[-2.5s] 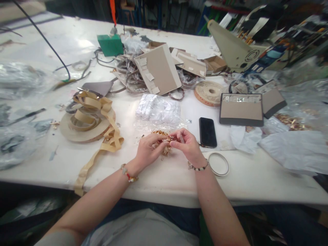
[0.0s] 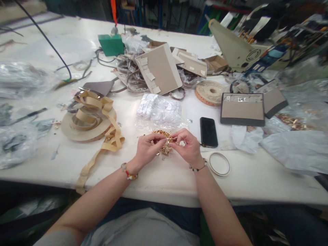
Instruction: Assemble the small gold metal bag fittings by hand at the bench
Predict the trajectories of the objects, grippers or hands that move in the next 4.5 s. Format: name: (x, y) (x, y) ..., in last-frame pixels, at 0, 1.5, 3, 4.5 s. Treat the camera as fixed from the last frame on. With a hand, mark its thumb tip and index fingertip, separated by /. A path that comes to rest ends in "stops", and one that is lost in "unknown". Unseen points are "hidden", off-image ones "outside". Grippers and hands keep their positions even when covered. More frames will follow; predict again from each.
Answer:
small gold metal fitting: (169, 140) (176, 139) (169, 138) (167, 143)
loose tan ribbon strip: (104, 130) (80, 116) (93, 132) (93, 132)
left hand: (165, 139)/(165, 139) (53, 127)/(36, 120) (169, 141)/(169, 141) (166, 145)/(167, 146)
right hand: (169, 143)/(178, 144) (168, 139)/(173, 139) (172, 144)/(165, 128) (169, 144)/(167, 149)

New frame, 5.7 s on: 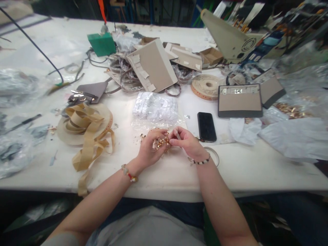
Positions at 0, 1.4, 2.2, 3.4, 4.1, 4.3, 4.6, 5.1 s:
left hand: (168, 144)/(163, 139) (155, 134)/(158, 134) (161, 137)/(156, 124) (160, 137)/(160, 138) (162, 138)/(161, 137) (162, 137)/(159, 132) (160, 138)/(158, 140) (165, 139)/(163, 137)

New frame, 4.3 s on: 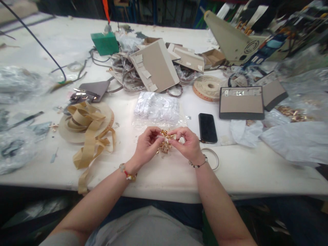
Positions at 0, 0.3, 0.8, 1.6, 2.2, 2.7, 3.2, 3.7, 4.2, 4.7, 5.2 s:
left hand: (163, 138)/(160, 132) (161, 138)/(159, 140) (166, 139)/(164, 137) (165, 139)/(165, 139) (164, 140)/(164, 141) (166, 139)/(165, 136) (166, 139)/(166, 136) (165, 138)/(164, 132) (164, 138)/(166, 139) (171, 148)/(161, 130) (165, 138)/(165, 138)

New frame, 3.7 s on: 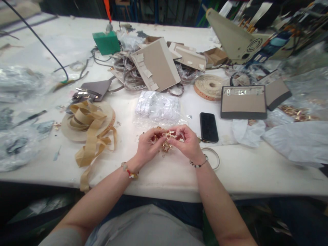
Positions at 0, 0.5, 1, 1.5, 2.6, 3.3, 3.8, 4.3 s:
left hand: (166, 137)/(165, 131) (165, 137)/(167, 138) (172, 147)/(162, 129) (165, 137)/(165, 137) (164, 135)/(165, 135) (161, 137)/(167, 132) (165, 137)/(167, 135) (167, 138)/(165, 131)
right hand: (168, 139)/(178, 137) (167, 139)/(178, 136) (173, 137)/(182, 134) (172, 139)/(182, 135) (172, 138)/(181, 135) (174, 135)/(183, 134) (172, 139)/(182, 135) (171, 137)/(181, 136)

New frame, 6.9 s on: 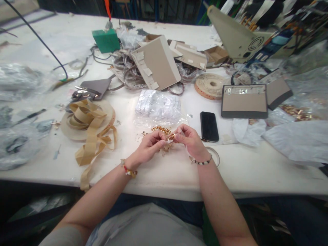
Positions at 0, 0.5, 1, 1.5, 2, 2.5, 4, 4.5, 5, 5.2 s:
left hand: (167, 141)/(164, 143) (166, 141)/(163, 143) (166, 141)/(163, 143) (169, 144)/(163, 144) (165, 139)/(158, 135) (166, 138)/(167, 137) (162, 136)/(159, 135) (167, 139)/(168, 137) (169, 141)/(170, 135) (170, 142)/(168, 134)
right hand: (173, 135)/(180, 135) (172, 138)/(179, 137) (171, 139)/(178, 137) (171, 141)/(178, 137) (173, 141)/(181, 135) (173, 142)/(182, 135) (172, 141)/(182, 135) stops

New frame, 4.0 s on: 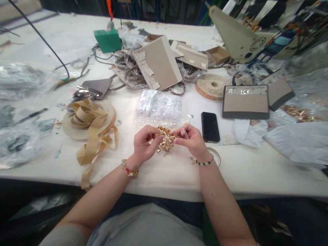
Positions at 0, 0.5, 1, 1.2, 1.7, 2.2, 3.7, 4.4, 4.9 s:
left hand: (163, 136)/(160, 135) (168, 140)/(169, 137) (170, 141)/(171, 135) (171, 142)/(169, 134) (166, 137)/(166, 134) (164, 135)/(164, 138) (163, 135)/(161, 131) (164, 141)/(162, 141) (165, 140)/(162, 139)

